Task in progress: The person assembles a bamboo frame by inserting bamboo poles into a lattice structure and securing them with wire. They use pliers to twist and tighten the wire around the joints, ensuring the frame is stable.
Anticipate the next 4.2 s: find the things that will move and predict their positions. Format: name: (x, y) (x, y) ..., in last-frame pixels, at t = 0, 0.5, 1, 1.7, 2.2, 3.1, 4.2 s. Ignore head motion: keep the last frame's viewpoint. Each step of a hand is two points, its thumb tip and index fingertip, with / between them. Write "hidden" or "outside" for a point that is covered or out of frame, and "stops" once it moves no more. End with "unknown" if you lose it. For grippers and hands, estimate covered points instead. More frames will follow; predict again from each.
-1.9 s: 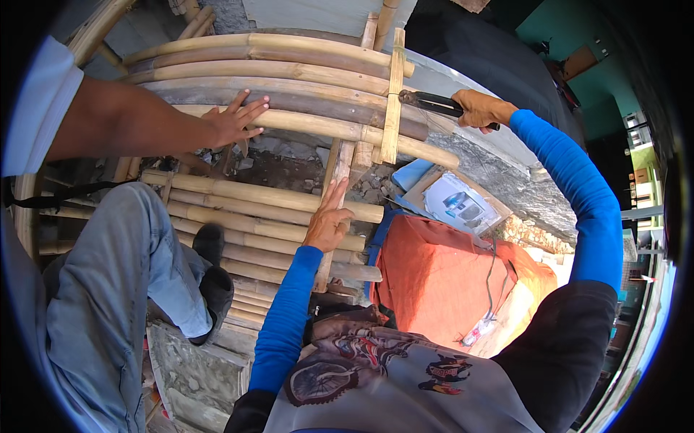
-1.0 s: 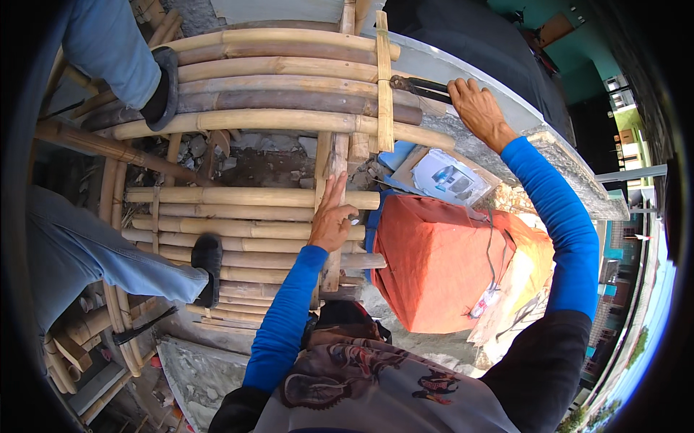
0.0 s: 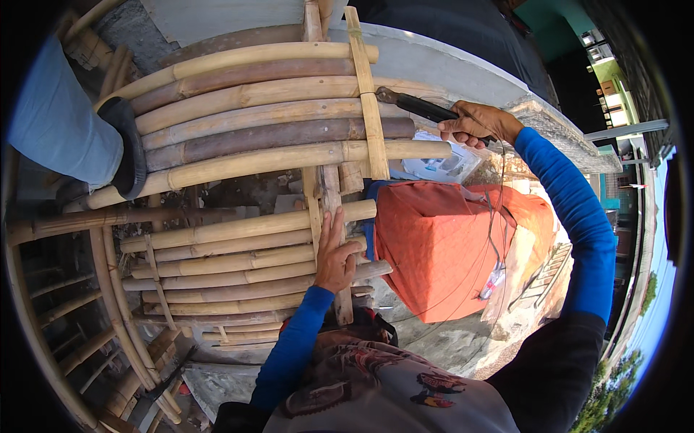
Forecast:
black-handled pliers: (425, 109) (421, 101) (424, 102) (420, 93) (421, 86) (430, 100) (422, 88)
thin tie wire: (503, 168) (390, 110) (462, 30) (441, 53) (428, 69) (425, 110) hidden
left hand: (348, 253)/(360, 247) (344, 244)/(355, 241) (346, 246)/(358, 242) (393, 168)/(389, 153) (421, 104)/(422, 102) (431, 110)/(449, 118) (485, 22)/(483, 45)
right hand: (438, 127)/(451, 136) (432, 114)/(439, 116) (436, 122)/(448, 125) (452, 99)/(450, 90) (459, 86)/(452, 72) (444, 109)/(468, 126) (448, 104)/(451, 99)

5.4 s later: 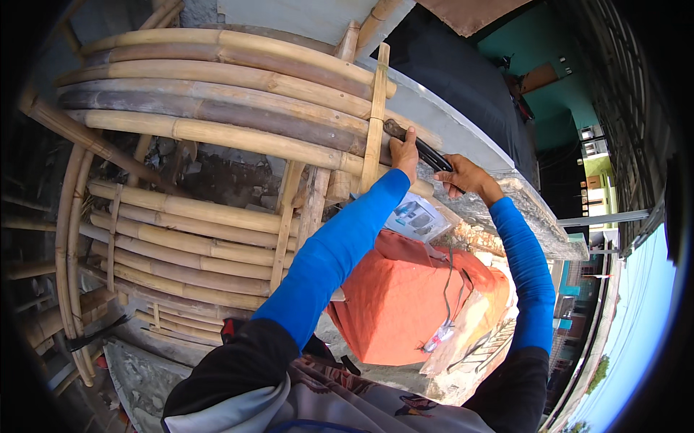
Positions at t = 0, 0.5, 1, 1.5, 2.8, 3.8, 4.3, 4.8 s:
black-handled pliers: (424, 152) (422, 142) (426, 145) (430, 150) (429, 139) stops
left hand: (410, 127)/(408, 140) (408, 123)/(404, 136) (402, 117)/(412, 125) (409, 116)/(415, 127) (404, 116)/(414, 122) (411, 114)/(419, 125) (402, 114)/(417, 128) (413, 116)/(427, 120)
right hand: (431, 175)/(437, 176) (442, 169)/(443, 160) (433, 160)/(450, 159) (434, 151)/(440, 176) (433, 162)/(451, 164) (453, 156)/(454, 149) (446, 166)/(451, 152) (450, 162)/(454, 155)

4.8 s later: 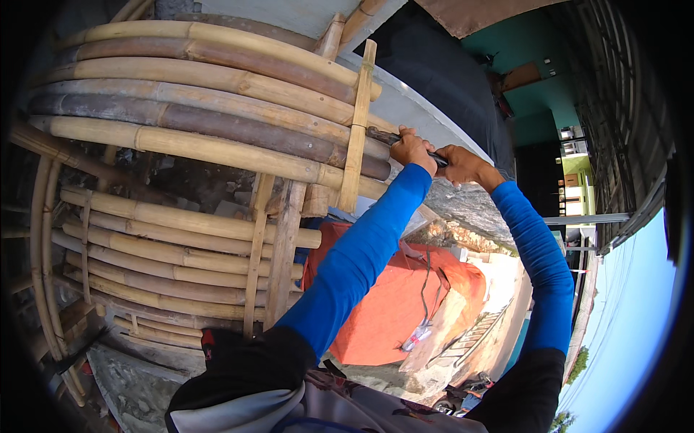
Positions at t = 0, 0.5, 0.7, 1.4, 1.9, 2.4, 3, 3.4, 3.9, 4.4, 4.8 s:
black-handled pliers: (414, 148) (418, 156) (410, 152) (413, 156) (412, 155) (410, 158) (406, 161) (402, 162) (403, 161) (404, 168) (407, 168)
thin tie wire: hidden hidden hidden hidden hidden hidden hidden hidden hidden (436, 198) (446, 182)
left hand: (400, 124)/(415, 129) (402, 125)/(409, 134) (397, 125)/(405, 137) (404, 128)/(409, 138) (403, 127)/(413, 145) (398, 130)/(410, 137) (412, 162)/(416, 145) (407, 166)/(413, 156) (416, 167)/(417, 155) (414, 169)/(414, 157) (409, 158)/(411, 159)
right hand: (437, 175)/(441, 167) (427, 182)/(434, 182) (433, 176)/(439, 166) (433, 185)/(441, 175) (431, 187)/(439, 175) (431, 178)/(439, 172) (433, 191)/(437, 161) (426, 197)/(436, 157) (422, 198)/(433, 174) (425, 189)/(428, 175) (436, 188)/(452, 178)

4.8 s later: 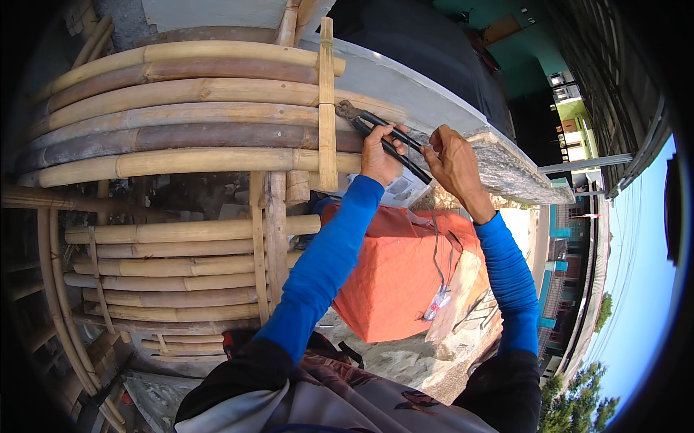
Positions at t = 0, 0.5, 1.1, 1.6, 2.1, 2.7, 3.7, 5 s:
black-handled pliers: (388, 135) (383, 137) (390, 143) (374, 139) (388, 139) (384, 133) (385, 127) (397, 132)
thin tie wire: (430, 143) (458, 161) (460, 173) (438, 199) (418, 220) (399, 231) hidden (456, 157)
left hand: (388, 126)/(391, 125) (369, 117)/(378, 125) (371, 114)/(391, 124) (353, 113)/(367, 123) (373, 144)/(374, 135) (373, 141)/(383, 136) (375, 133)/(381, 142) (387, 99)/(390, 111)
right hand: (421, 151)/(437, 137) (461, 164)/(448, 175) (460, 179)/(468, 176) (383, 149)/(378, 159) (403, 168)/(409, 169) (411, 160)/(419, 156) (408, 161)/(407, 155) (444, 129)/(436, 119)

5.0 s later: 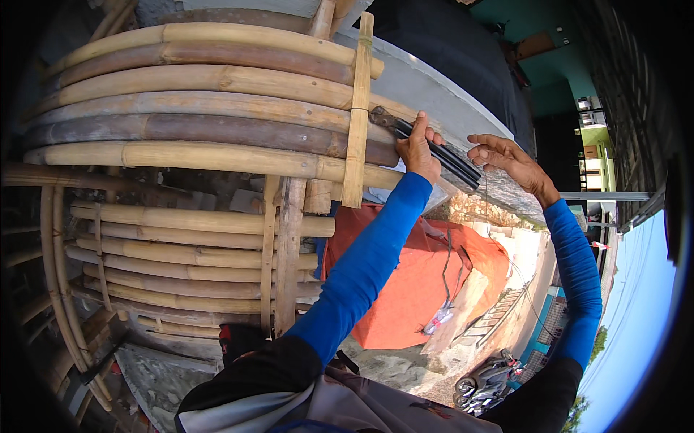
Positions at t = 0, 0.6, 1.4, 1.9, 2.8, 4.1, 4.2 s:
black-handled pliers: (428, 147) (421, 140) (458, 166) (402, 256) (238, 87) (252, 99) (252, 99)
thin tie wire: (486, 184) hidden hidden (404, 304) (408, 361) (356, 173) (356, 173)
left hand: (422, 110)/(423, 123) (407, 105)/(428, 116) (451, 115)/(462, 128) (408, 186)/(397, 212) (295, 87)/(289, 64) (335, 190)/(327, 155) (330, 193)/(320, 158)
right hand: (479, 153)/(471, 139) (443, 168)/(445, 148) (465, 207)/(462, 206) (408, 293)/(398, 282) (415, 362)/(405, 358) (306, 178)/(293, 180) (308, 183)/(293, 182)

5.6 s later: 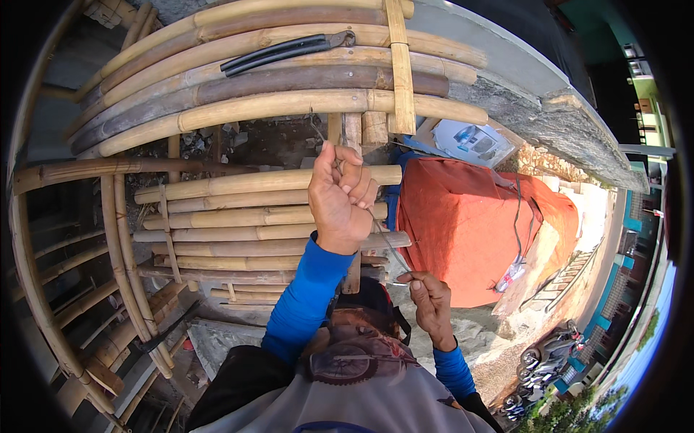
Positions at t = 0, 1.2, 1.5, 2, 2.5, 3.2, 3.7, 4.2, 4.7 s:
thin tie wire: (374, 222) (342, 239) (387, 255) (514, 302) (511, 296) (515, 370) (475, 314) (466, 280) (417, 203)
left hand: (322, 145)/(352, 161) (169, 49)/(188, 40) (264, 47)/(283, 49) (369, 142)/(392, 150) (343, 172)/(362, 181) (517, 385)/(521, 361) (483, 296)/(475, 299) (470, 271)/(472, 264) (414, 187)/(412, 197)
right hand: (415, 279)/(402, 277) (426, 332)/(409, 328) (460, 405)/(445, 399) (550, 390)/(558, 379) (556, 352)/(559, 341) (509, 381)/(483, 371) (483, 326)/(474, 315) (473, 285)/(458, 284) (431, 220)/(428, 209)

